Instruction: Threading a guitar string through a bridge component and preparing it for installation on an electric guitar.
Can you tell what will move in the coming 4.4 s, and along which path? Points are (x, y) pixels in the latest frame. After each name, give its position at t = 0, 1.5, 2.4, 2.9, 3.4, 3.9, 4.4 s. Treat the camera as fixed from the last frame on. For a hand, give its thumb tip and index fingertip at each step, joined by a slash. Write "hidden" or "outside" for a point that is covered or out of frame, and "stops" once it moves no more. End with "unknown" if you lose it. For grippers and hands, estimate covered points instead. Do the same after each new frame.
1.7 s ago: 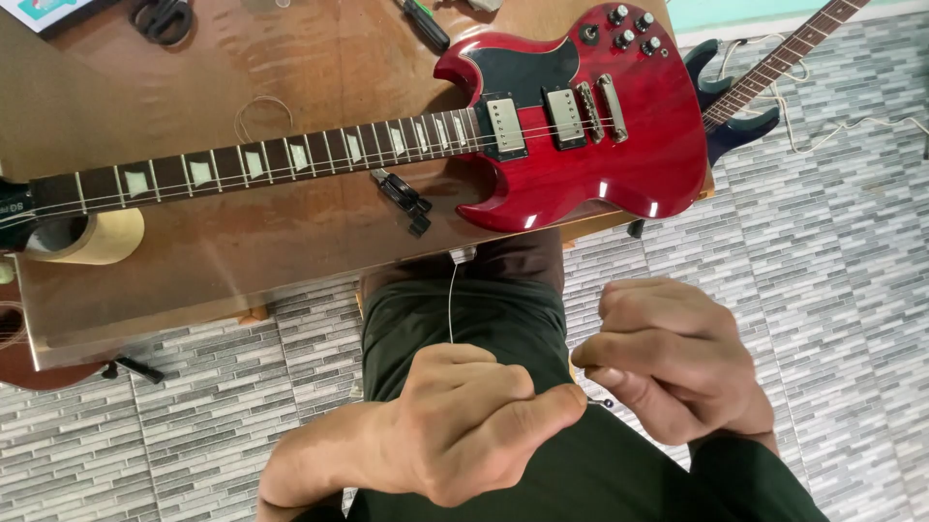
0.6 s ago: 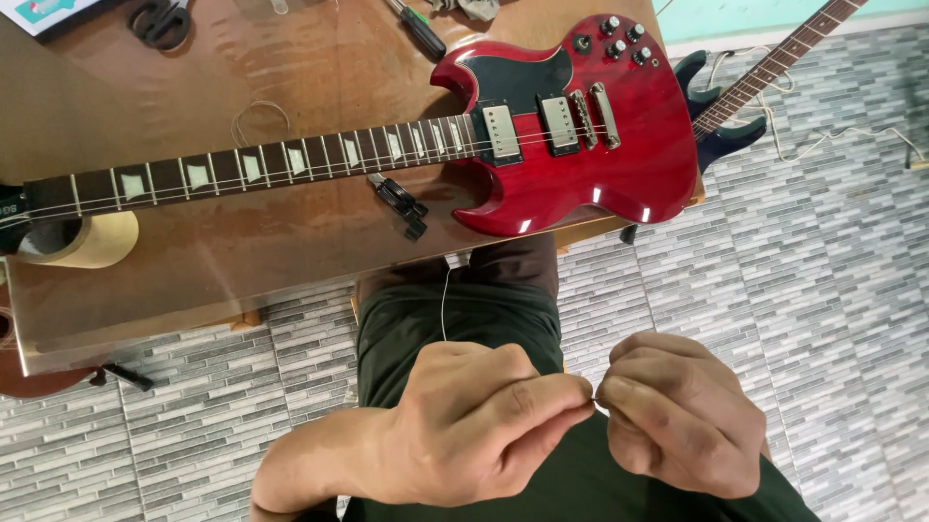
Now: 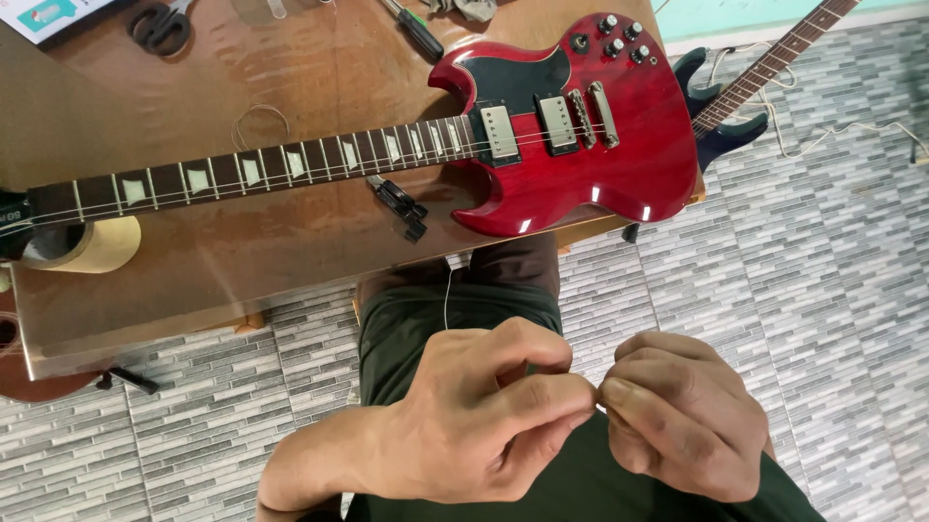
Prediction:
guitar string with purple ball end: (446, 307) (467, 309) (428, 314) (484, 301) (451, 299) (456, 305) (463, 300)
left hand: (582, 395)/(583, 393) (562, 392)/(576, 400) (562, 375)/(570, 373) (569, 380)/(580, 388) (547, 356)/(561, 349) (561, 375)/(582, 383) (551, 360)/(560, 366)
right hand: (617, 423)/(624, 396) (602, 374)/(575, 362) (609, 374)/(589, 400) (604, 372)/(588, 363) (578, 380)/(580, 364) (604, 353)/(596, 355) (575, 386)/(558, 377)

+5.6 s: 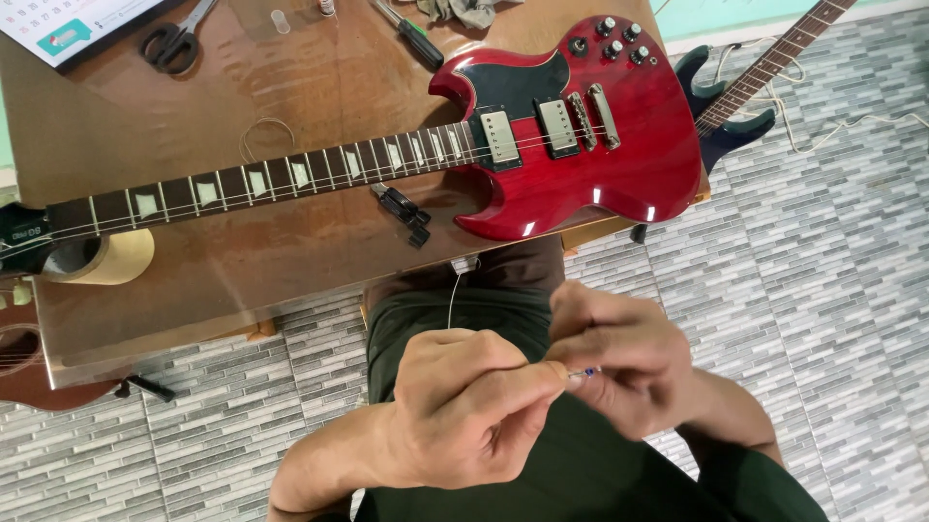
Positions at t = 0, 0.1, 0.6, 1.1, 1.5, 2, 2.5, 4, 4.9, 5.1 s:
left hand: (551, 378)/(559, 374) (541, 381)/(557, 371) (563, 391)/(574, 397) (543, 382)/(563, 371) (559, 391)/(579, 399) (550, 381)/(562, 379) (556, 384)/(577, 380) (534, 373)/(552, 369) (537, 368)/(558, 376) (538, 366)/(552, 370)
right hand: (568, 382)/(547, 376) (580, 411)/(558, 392) (604, 375)/(586, 359) (575, 412)/(567, 391) (617, 396)/(617, 373) (570, 384)/(545, 376) (635, 415)/(616, 399) (566, 404)/(559, 382) (574, 349)/(557, 347) (563, 347)/(549, 350)

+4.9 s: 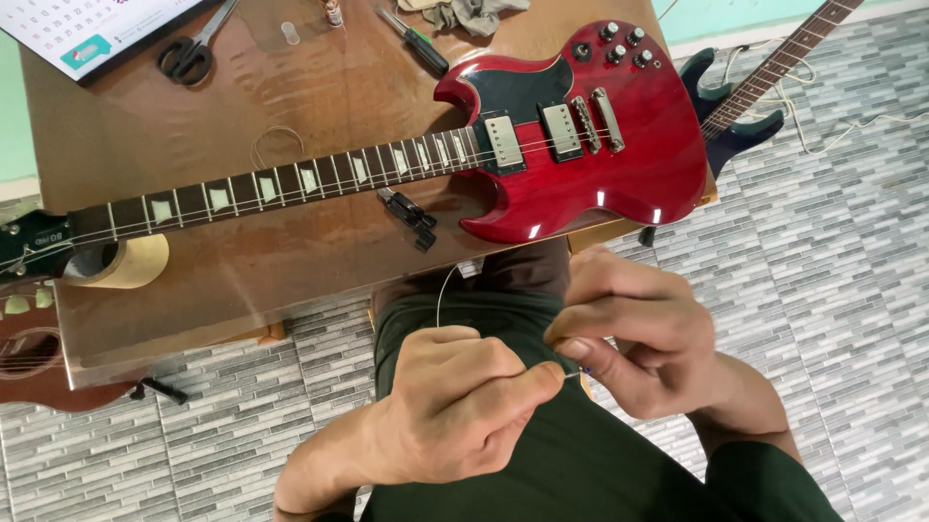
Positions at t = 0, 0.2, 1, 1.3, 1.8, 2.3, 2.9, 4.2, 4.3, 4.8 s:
guitar string with purple ball end: (437, 306) (434, 306) (462, 294) (456, 294) (424, 296) (417, 299) (427, 299) (413, 305) stops
left hand: (536, 365)/(556, 372) (537, 363)/(550, 367) (538, 353)/(546, 356) (553, 362)/(553, 350) (538, 352)/(546, 352) (541, 355)/(548, 355) (533, 348)/(547, 352) (545, 344)/(550, 363) (549, 343)/(551, 357) (535, 343)/(558, 341)
right hand: (571, 345)/(555, 344) (561, 343)/(548, 348) (576, 376)/(574, 354) (585, 353)/(576, 351) (588, 356)/(593, 344) (575, 344)/(588, 363) (562, 355)/(553, 337) (560, 336)/(564, 339) (561, 344)/(559, 345) (589, 380)/(586, 352)

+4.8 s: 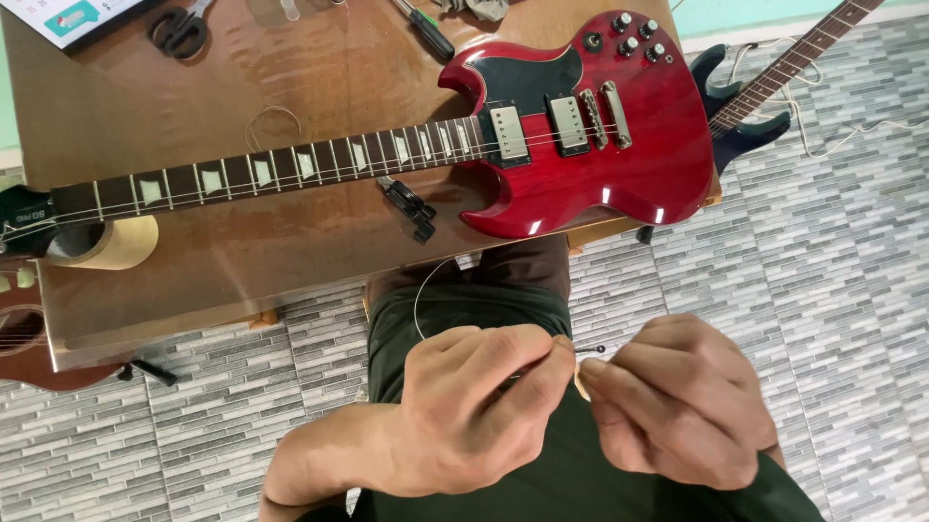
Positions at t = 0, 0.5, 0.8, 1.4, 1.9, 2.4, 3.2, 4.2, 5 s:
guitar string with purple ball end: (415, 309) (430, 303) (433, 300) (425, 306) (446, 296) (438, 298) (440, 300) (448, 289) (448, 298)
left hand: (545, 352)/(569, 350) (566, 359)/(573, 372) (545, 343)/(575, 352) (564, 354)/(579, 362) (572, 354)/(579, 368) (561, 355)/(565, 362) (575, 369)/(570, 381) (555, 354)/(572, 356) (542, 350)/(545, 345)
right hand: (600, 392)/(596, 362) (597, 351)/(599, 354) (576, 361)/(568, 359) (603, 368)/(610, 361) (596, 346)/(599, 353) (570, 357)/(565, 359) (604, 383)/(604, 377) (567, 361)/(571, 367) (560, 343)/(562, 351)

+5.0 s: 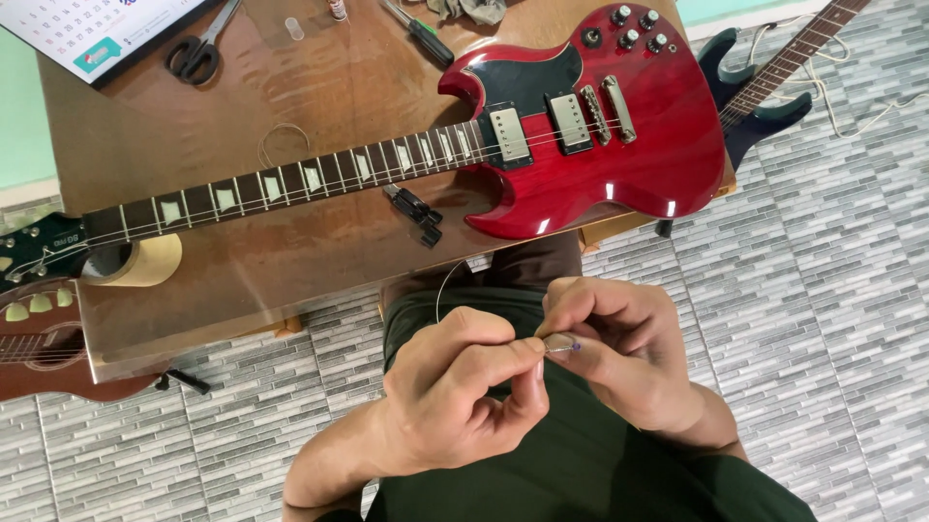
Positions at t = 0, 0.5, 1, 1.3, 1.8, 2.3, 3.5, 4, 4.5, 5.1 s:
guitar string with purple ball end: (437, 303) (428, 304) (414, 312) (405, 308) (413, 297) (410, 300) (401, 297) (416, 292) (439, 296) (425, 290)
left hand: (531, 351)/(531, 346) (523, 343)/(515, 352) (523, 351)/(508, 386) (530, 361)/(493, 406) (529, 347)/(507, 382) (525, 340)/(515, 359) (508, 359)/(492, 396) (524, 356)/(498, 395) (539, 374)/(503, 405) (530, 358)/(511, 384)
right hand: (548, 344)/(551, 351) (540, 361)/(548, 362) (563, 367)/(582, 366) (580, 375)/(568, 361) (549, 348)/(566, 354) (548, 357)/(547, 351) (563, 379)/(561, 366) (561, 360)/(577, 379) (552, 378)/(545, 387) (539, 356)/(539, 368)

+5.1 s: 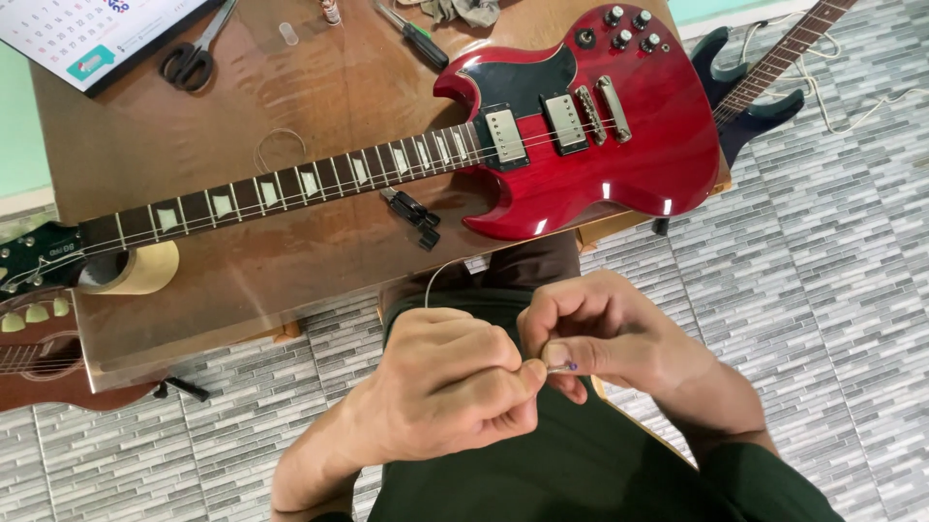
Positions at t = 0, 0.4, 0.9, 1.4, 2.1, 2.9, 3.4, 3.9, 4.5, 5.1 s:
guitar string with purple ball end: (427, 293) (389, 294) (388, 302) (390, 306) (384, 310) (507, 331) (396, 290) (442, 331) (414, 286) (414, 292)
left hand: (532, 358)/(514, 385) (538, 357)/(532, 372) (555, 346)/(557, 356) (545, 332)/(559, 353) (539, 331)/(538, 350) (521, 359)/(532, 327) (516, 303)/(521, 312) (508, 295)/(511, 295) (525, 313)/(527, 315) (520, 318)/(518, 316)
right hand: (542, 356)/(542, 368) (580, 369)/(576, 351) (572, 338)/(577, 351) (565, 330)/(571, 349) (568, 335)/(559, 343) (560, 322)/(560, 326) (558, 302)/(574, 330) (572, 304)/(571, 313) (583, 319)/(575, 310) (540, 330)/(551, 326)

